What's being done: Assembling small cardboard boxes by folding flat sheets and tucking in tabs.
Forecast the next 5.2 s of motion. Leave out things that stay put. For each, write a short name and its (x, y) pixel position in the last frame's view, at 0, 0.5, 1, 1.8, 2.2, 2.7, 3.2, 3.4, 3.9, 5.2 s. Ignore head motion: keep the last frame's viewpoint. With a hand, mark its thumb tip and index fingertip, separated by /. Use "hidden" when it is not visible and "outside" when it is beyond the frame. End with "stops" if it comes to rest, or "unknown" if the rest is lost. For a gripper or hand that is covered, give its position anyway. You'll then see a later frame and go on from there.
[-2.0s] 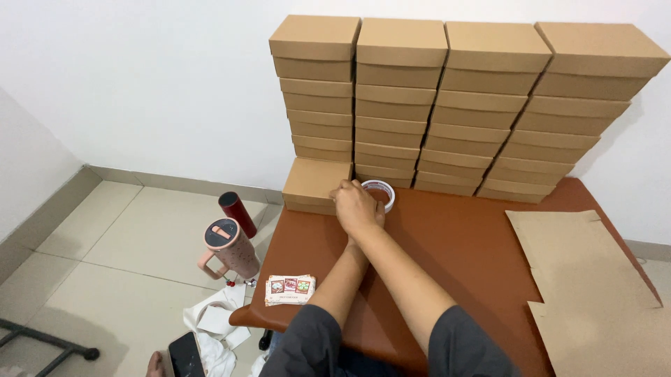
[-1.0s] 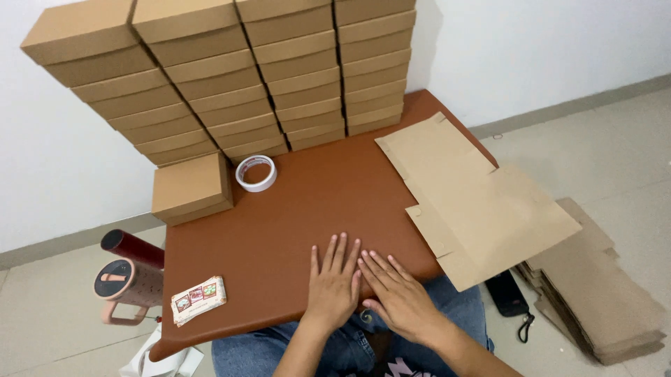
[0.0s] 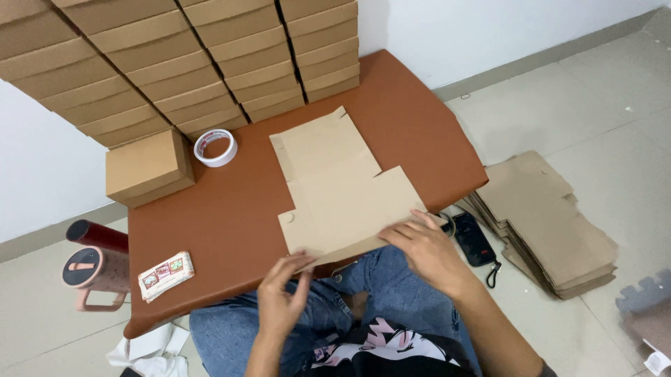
brown cardboard box blank: (341, 188) (304, 192) (309, 193) (307, 201) (314, 215) (317, 207) (325, 201) (326, 203) (322, 219) (313, 204)
left hand: (312, 271)/(315, 261) (270, 256)/(247, 234) (262, 264)/(263, 245) (273, 293)/(255, 251) (258, 296)/(265, 287) (259, 243)/(245, 233) (262, 244)/(235, 218) (264, 244)/(239, 218) (276, 244)/(246, 201) (273, 233)/(263, 226)
right hand: (403, 246)/(383, 235) (339, 228)/(328, 213) (278, 296)/(274, 251) (364, 256)/(350, 223) (402, 245)/(383, 230) (364, 208)/(373, 173) (294, 255)/(289, 219) (280, 263)/(264, 228) (348, 215)/(351, 171) (347, 203)/(353, 178)

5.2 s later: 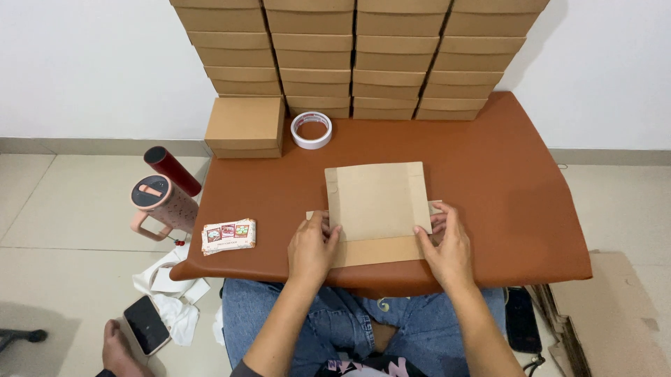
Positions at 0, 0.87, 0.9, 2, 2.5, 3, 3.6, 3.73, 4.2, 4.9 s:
brown cardboard box blank: (377, 217) (376, 220) (372, 221) (378, 220) (374, 226) (365, 228) (376, 228) (379, 228) (377, 220) (370, 219)
left hand: (336, 232)/(328, 221) (327, 228)/(317, 196) (329, 226)/(318, 191) (331, 191)/(338, 175) (341, 189)/(345, 188) (325, 209)/(326, 200) (329, 210)/(336, 192) (342, 204)/(338, 190) (320, 185)/(314, 183) (304, 241)/(302, 222)
right hand: (418, 231)/(433, 208) (373, 238)/(359, 220) (382, 231)/(368, 213) (405, 216)/(387, 175) (403, 214)/(388, 179) (381, 215)/(362, 191) (419, 220)/(413, 195) (428, 220)/(426, 194) (353, 289)/(348, 247) (461, 254)/(466, 248)

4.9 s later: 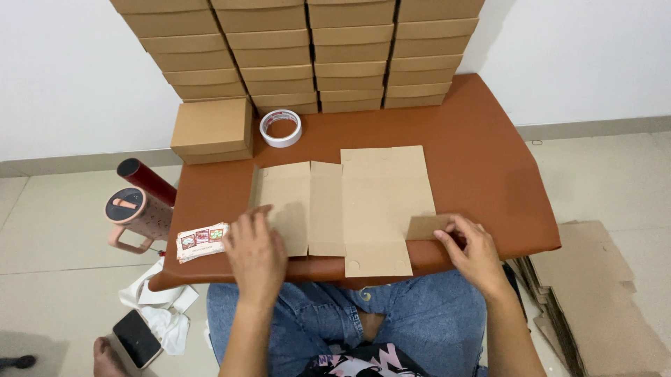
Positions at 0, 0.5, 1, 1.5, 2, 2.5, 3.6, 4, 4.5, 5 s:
brown cardboard box blank: (346, 209) (353, 208) (345, 205) (346, 202) (343, 203) (344, 205) (367, 200) (397, 201) (371, 200) (371, 200)
left hand: (279, 237)/(275, 218) (406, 256)/(410, 235) (352, 261)/(362, 244) (355, 227)/(345, 205) (326, 250)/(317, 208) (286, 239)/(286, 222) (340, 235)/(340, 230) (366, 207)/(352, 177) (376, 231)/(352, 198) (372, 236)/(360, 202)
right hand: (436, 236)/(441, 229) (445, 251)/(423, 237) (409, 248)/(407, 239) (405, 255)/(389, 239) (349, 269)/(338, 238) (346, 267)/(336, 239) (456, 243)/(464, 214) (409, 285)/(417, 256) (442, 254)/(458, 232) (393, 268)/(394, 236)

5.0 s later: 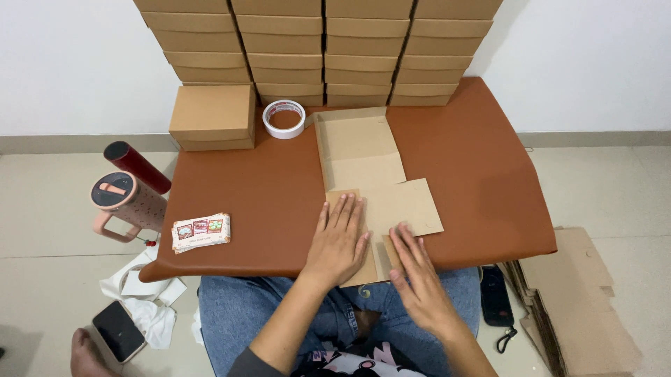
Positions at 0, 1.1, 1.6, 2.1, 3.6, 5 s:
brown cardboard box blank: (369, 197) (356, 192) (356, 193) (354, 192) (348, 184) (363, 198)
left hand: (368, 235)/(357, 199) (375, 247)/(370, 205) (373, 246)/(369, 210) (371, 245)/(370, 210) (359, 224)/(356, 184) (407, 243)/(408, 245)
right hand: (390, 269)/(390, 235) (383, 246)/(376, 225) (390, 236)/(390, 214) (375, 199)/(377, 180) (367, 175)/(378, 142) (446, 247)/(447, 244)

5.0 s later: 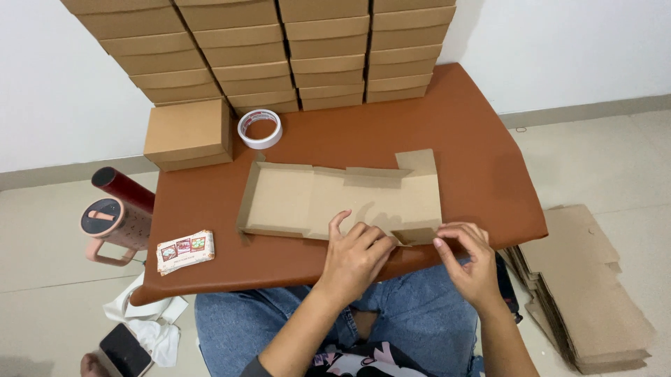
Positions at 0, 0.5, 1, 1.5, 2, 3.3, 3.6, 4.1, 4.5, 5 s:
brown cardboard box blank: (344, 201) (329, 200) (328, 202) (325, 205) (325, 204) (352, 202) (350, 204) (357, 201) stops
left hand: (391, 241)/(392, 244) (390, 246)/(389, 258) (388, 251)/(385, 260) (388, 243)/(385, 249) (387, 246)/(383, 242) (346, 278)/(343, 279) (331, 267)/(330, 269) (335, 265)/(335, 261) (326, 256)/(323, 259) (324, 253)/(321, 257)
right hand: (433, 241)/(433, 238) (408, 237)/(408, 239) (399, 238)/(402, 243) (399, 240)/(397, 244) (405, 234)/(393, 238) (385, 264)/(379, 269) (385, 263)/(378, 265) (350, 266)/(349, 271) (341, 270)/(346, 276) (337, 269)/(343, 277)

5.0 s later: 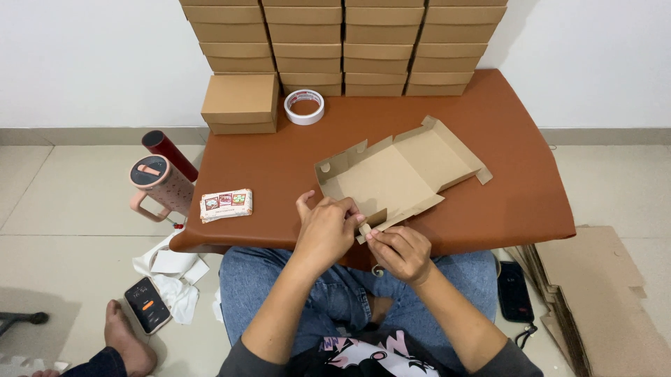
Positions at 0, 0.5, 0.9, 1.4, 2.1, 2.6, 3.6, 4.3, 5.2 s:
brown cardboard box blank: (398, 176) (400, 178) (399, 177) (395, 174) (414, 184) (411, 185) (395, 183) (390, 189) (388, 190)
left hand: (359, 219)/(356, 223) (358, 219)/(354, 223) (358, 219)/(354, 223) (371, 240)/(366, 224) (360, 232)/(354, 231) (383, 228)/(379, 214) (394, 224)/(393, 232) (387, 234)/(390, 236) (387, 234)/(388, 239)
right hand: (370, 234)/(375, 242) (370, 232)/(376, 244) (371, 234)/(377, 244) (375, 226)/(376, 228) (363, 220)/(367, 230) (440, 233)/(437, 214) (402, 219)/(402, 221) (399, 219)/(404, 222) (394, 215)/(397, 222)

